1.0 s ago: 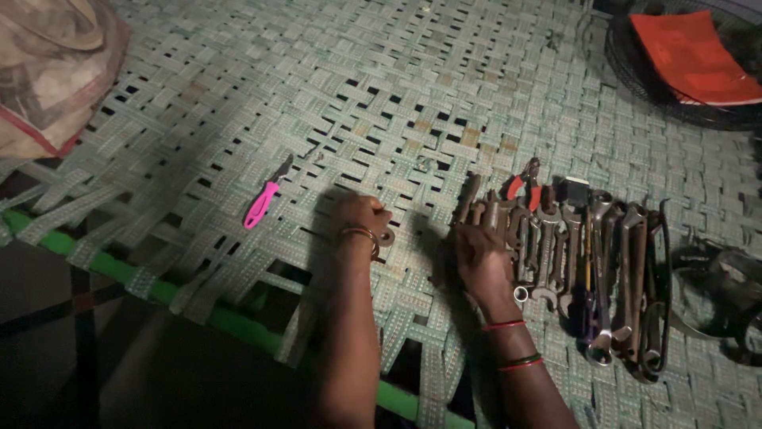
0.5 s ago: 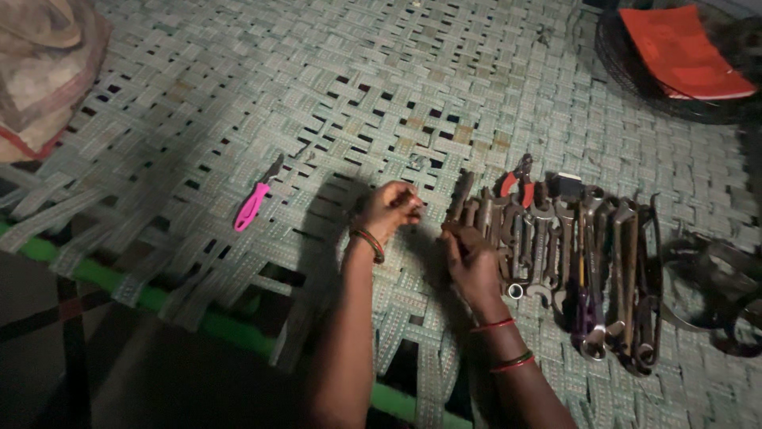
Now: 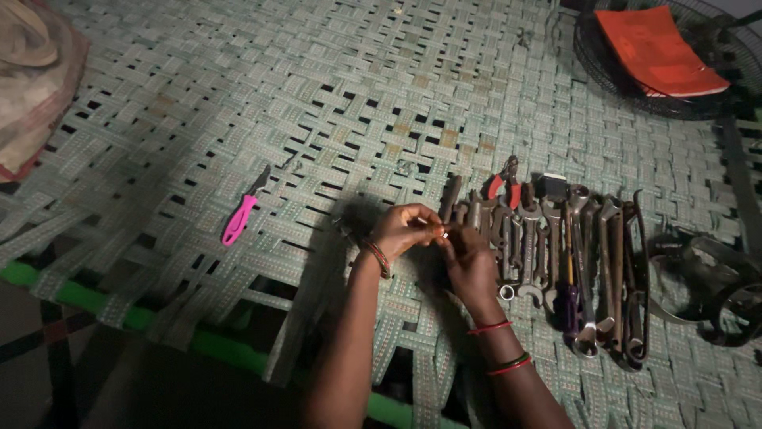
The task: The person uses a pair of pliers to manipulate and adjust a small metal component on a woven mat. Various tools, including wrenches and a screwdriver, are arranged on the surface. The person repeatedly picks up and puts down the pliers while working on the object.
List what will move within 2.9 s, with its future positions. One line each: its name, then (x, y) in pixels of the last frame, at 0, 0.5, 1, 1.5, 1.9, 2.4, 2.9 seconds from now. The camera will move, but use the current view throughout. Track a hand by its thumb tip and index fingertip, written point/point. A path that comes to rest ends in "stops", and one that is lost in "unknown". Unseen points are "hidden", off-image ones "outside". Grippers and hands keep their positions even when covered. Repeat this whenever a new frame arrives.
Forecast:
right hand: (443, 240)/(444, 227) (454, 231)/(441, 235) stops

